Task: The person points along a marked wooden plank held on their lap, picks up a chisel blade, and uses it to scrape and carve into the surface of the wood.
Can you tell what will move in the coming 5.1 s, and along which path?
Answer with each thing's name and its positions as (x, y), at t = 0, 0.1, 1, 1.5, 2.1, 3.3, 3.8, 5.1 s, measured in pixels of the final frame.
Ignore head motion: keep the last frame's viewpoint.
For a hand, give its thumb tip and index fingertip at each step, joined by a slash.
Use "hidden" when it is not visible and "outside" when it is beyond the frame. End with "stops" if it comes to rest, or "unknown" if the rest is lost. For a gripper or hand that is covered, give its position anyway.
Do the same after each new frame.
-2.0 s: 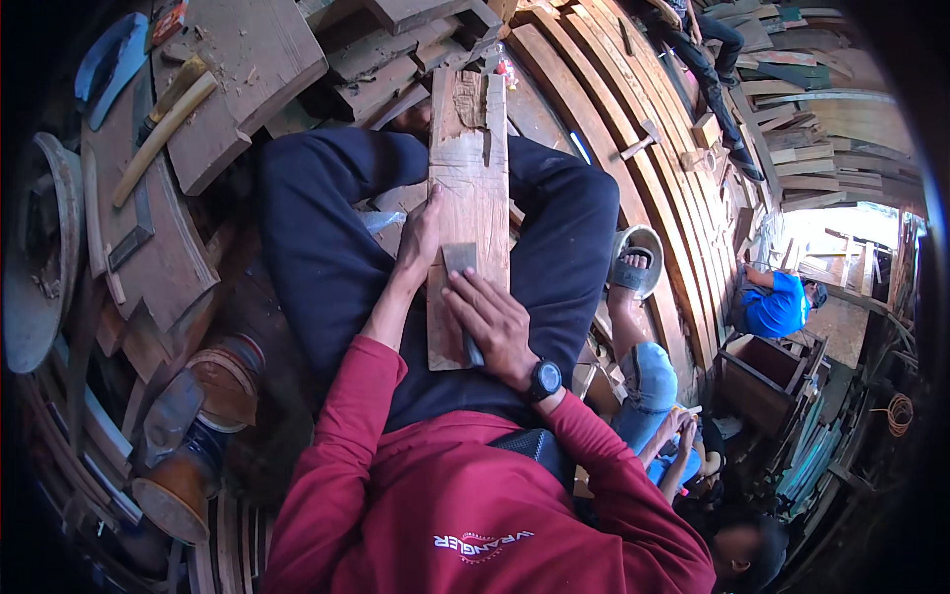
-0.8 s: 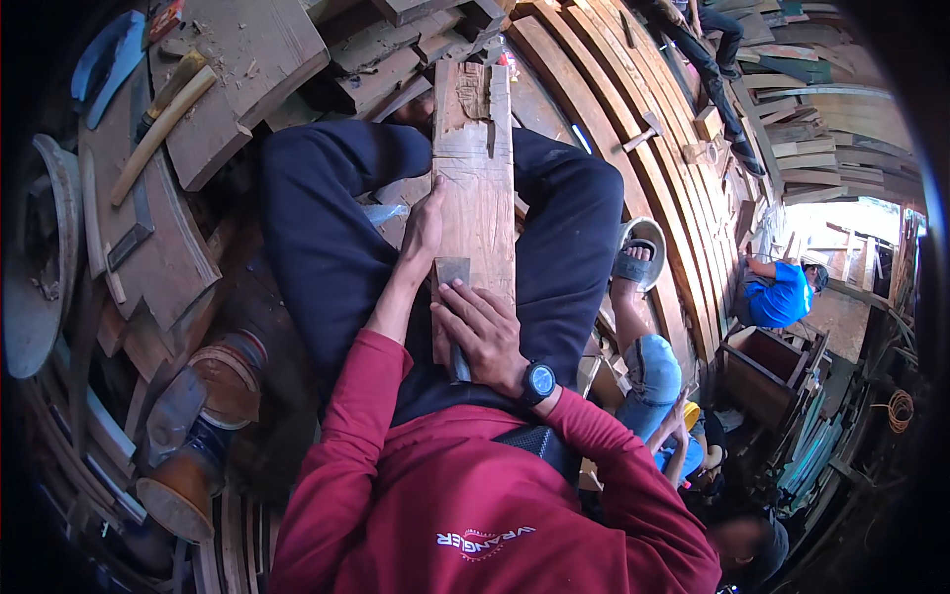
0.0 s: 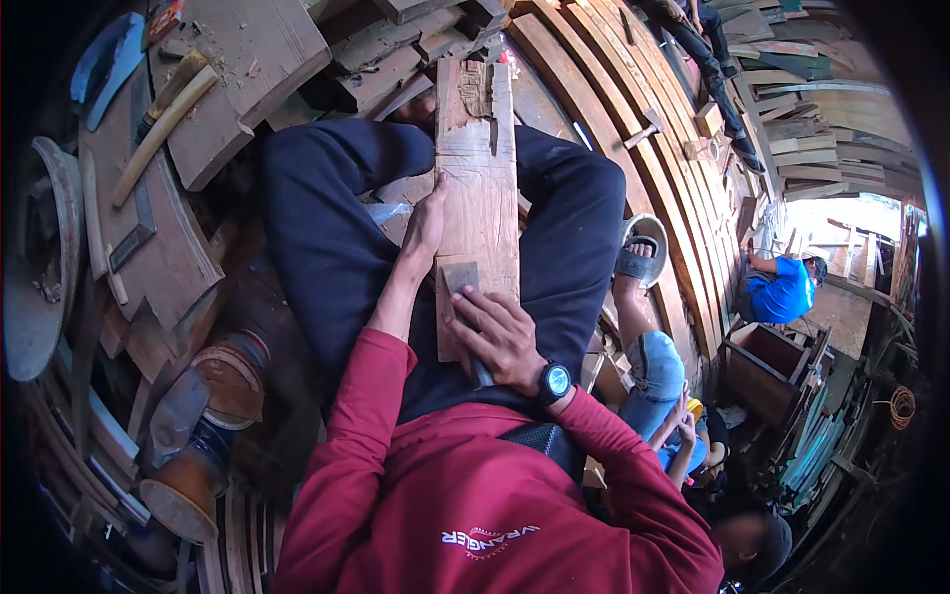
marked wooden plank: (478, 208) (477, 207) (476, 220) (519, 236) (565, 245) (633, 246) (508, 226) (466, 210)
metal chisel blade: (469, 319) (482, 299) (534, 222) (596, 258) (651, 287) (716, 322) (581, 249) (523, 222)
left hand: (441, 174)/(451, 179) (440, 175)/(451, 179) (433, 167)/(458, 172) (474, 285)/(481, 265) (494, 356)/(490, 336) (512, 365)/(511, 346) (514, 398)/(504, 369) (405, 229)/(440, 231)
right hand: (463, 347)/(451, 317) (474, 332)/(461, 300) (506, 226)/(513, 217) (543, 280)/(573, 261) (594, 307)/(625, 298) (655, 323)/(691, 328) (540, 269)/(563, 255) (497, 242)/(515, 228)

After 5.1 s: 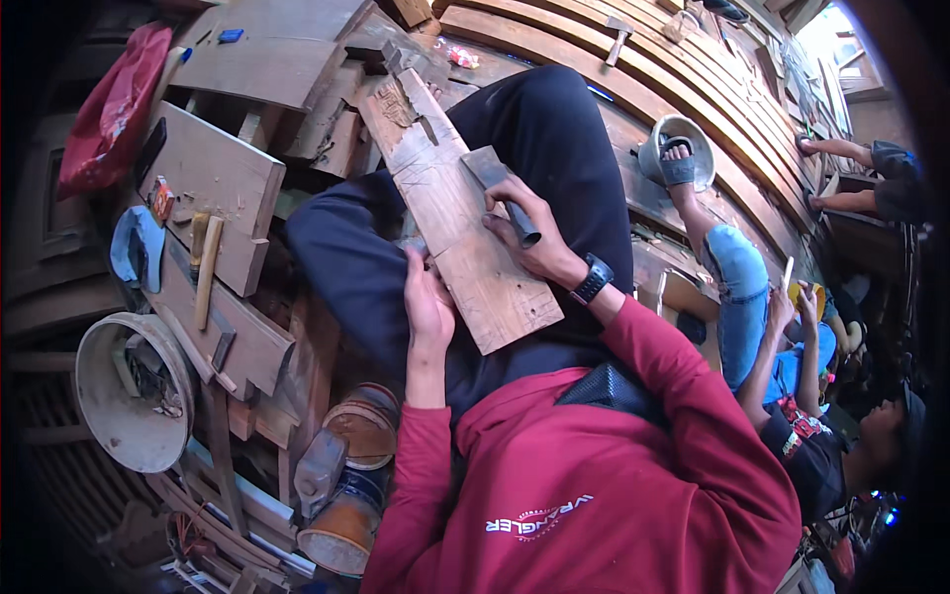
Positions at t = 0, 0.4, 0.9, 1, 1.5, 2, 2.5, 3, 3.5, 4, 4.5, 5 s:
marked wooden plank: (453, 211) (451, 207) (429, 199) (419, 208) (453, 218) (454, 212) (456, 212) (456, 210) (464, 208) (475, 207) stops
metal chisel blade: (502, 195) (480, 209) (558, 185) (571, 174) (539, 208) (479, 226) (482, 223) (484, 224) (487, 230) (495, 242) (500, 252) (499, 252)
left hand: (415, 250)/(449, 236) (438, 239)/(451, 230) (416, 250)/(425, 239) (396, 255)/(413, 241) (435, 248)/(448, 249) (445, 245)/(456, 243) (447, 245)/(450, 237) (445, 245)/(450, 228) (464, 243)/(462, 226) (436, 227)/(464, 212) stops
right hand: (491, 222)/(496, 204) (486, 242)/(475, 224) (543, 200)/(543, 187) (557, 189)/(558, 177) (534, 218)/(526, 207) (481, 251)/(470, 232) (487, 247)/(474, 230) (490, 243)/(476, 223) (501, 259)/(479, 231) (506, 273)/(487, 243) stops

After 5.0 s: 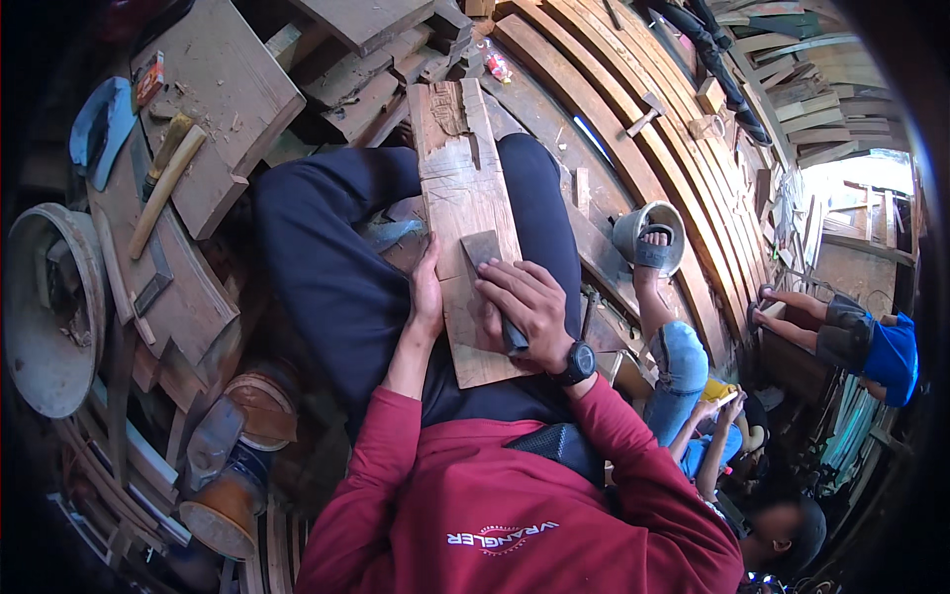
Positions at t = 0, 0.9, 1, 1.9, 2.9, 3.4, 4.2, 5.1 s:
metal chisel blade: (494, 288) (482, 265) (496, 289) (482, 266) (477, 256) (465, 241) (460, 241) (473, 258)
left hand: (427, 235)/(449, 226) (422, 231)/(450, 221) (427, 232)/(454, 223) (422, 231)/(449, 223) (508, 434)/(507, 420) (491, 390)/(489, 385) (374, 259)/(377, 267) (422, 229)/(439, 222)
right hand: (490, 308)/(480, 277) (484, 297)/(473, 267) (493, 303)/(483, 273) (480, 295)/(475, 267) (475, 310)/(464, 267) (451, 298)/(447, 261) (450, 296)/(450, 266) (467, 285)/(462, 257)

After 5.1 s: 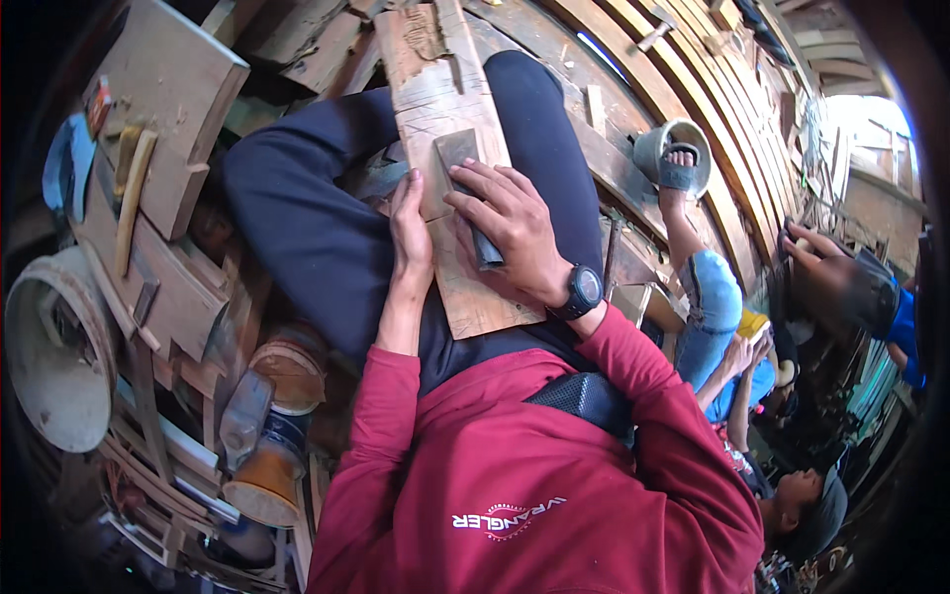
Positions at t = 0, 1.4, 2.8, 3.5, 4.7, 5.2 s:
marked wooden plank: (454, 157) (475, 141) (471, 149) (476, 141) (433, 144) (420, 147)
metal chisel blade: (471, 196) (483, 199) (490, 206) (498, 196) (474, 197) (456, 195)
left hand: (413, 170)/(433, 158) (432, 156)/(462, 143) (423, 155)/(462, 153) (428, 176)/(468, 158) (394, 171)/(420, 165) (369, 170)/(393, 166)
right hand: (469, 227)/(458, 197) (473, 214)/(454, 180) (485, 228)/(464, 194) (488, 213)/(472, 188) (457, 233)/(451, 199) (445, 236)/(434, 190)

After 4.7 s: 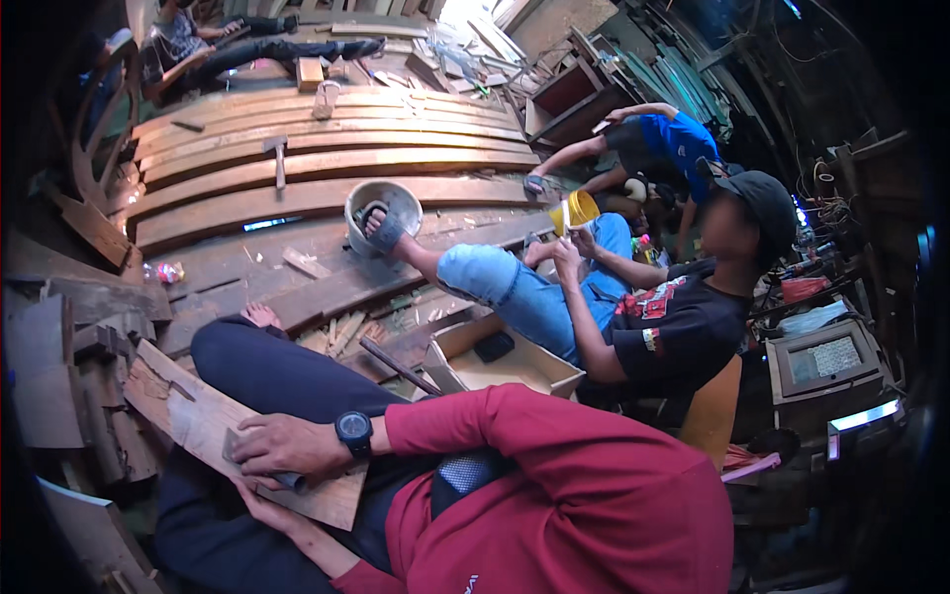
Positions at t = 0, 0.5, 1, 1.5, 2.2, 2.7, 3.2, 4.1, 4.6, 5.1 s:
marked wooden plank: (233, 435) (230, 445) (231, 450) (244, 444) (243, 427) (241, 422) (244, 417) stops
metal chisel blade: (260, 459) (255, 467) (257, 469) (265, 471) (264, 455) (253, 452) (260, 456) (249, 452) stops
left hand: (236, 476)/(245, 453) (224, 492)/(235, 471) (227, 498)/(234, 477) (232, 482)/(242, 453) (241, 471)/(243, 442) (239, 463)/(243, 432) (246, 461)/(246, 432) stops
right hand: (278, 485)/(252, 475) (281, 491)/(241, 481) (283, 494)/(245, 484) (279, 485)/(259, 476) (267, 464)/(246, 460) (248, 457)/(232, 457) (251, 462)/(238, 462) (249, 473)/(224, 458) (240, 467)/(213, 456) (234, 460)/(219, 454)

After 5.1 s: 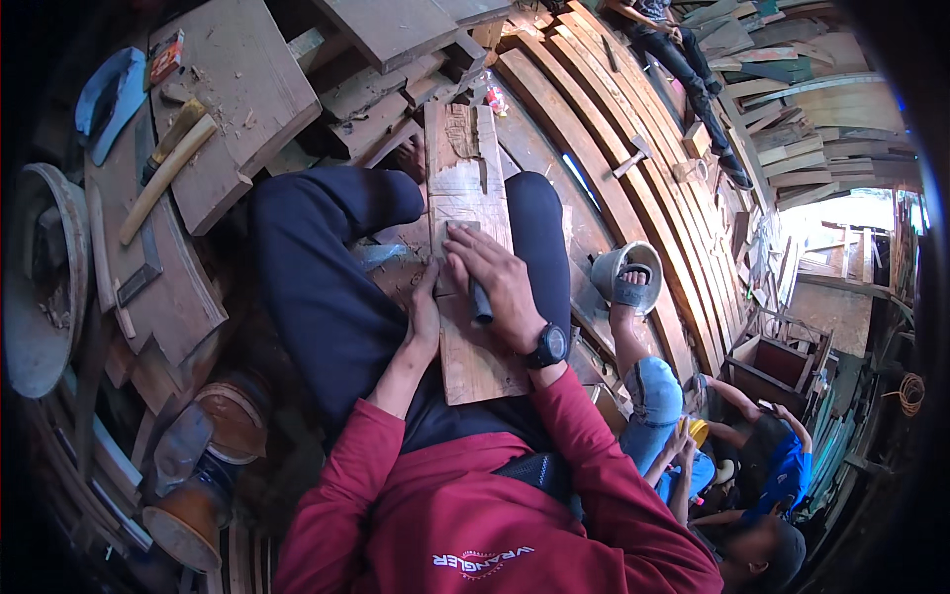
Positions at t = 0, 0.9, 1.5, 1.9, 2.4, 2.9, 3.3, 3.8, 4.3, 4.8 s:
metal chisel blade: (472, 269) (467, 270) (472, 269) (469, 270) (470, 270) (475, 328) (468, 322) (460, 300) (459, 306) (453, 283)
left hand: (427, 260)/(446, 250) (422, 261)/(440, 253) (423, 257)/(442, 246) (426, 258)/(445, 247) (426, 259)/(447, 249) (414, 255)/(467, 257) (409, 258)/(463, 258) (404, 255)/(461, 253) (408, 257)/(453, 250) (408, 259)/(443, 247)
right hand: (456, 261)/(450, 240) (453, 264)/(445, 243) (454, 271)/(447, 246) (453, 270)/(446, 244) (450, 273)/(446, 243) (457, 338)/(458, 299) (459, 320)/(452, 290) (453, 305)/(440, 272) (448, 309)/(433, 269) (433, 287)/(425, 254)

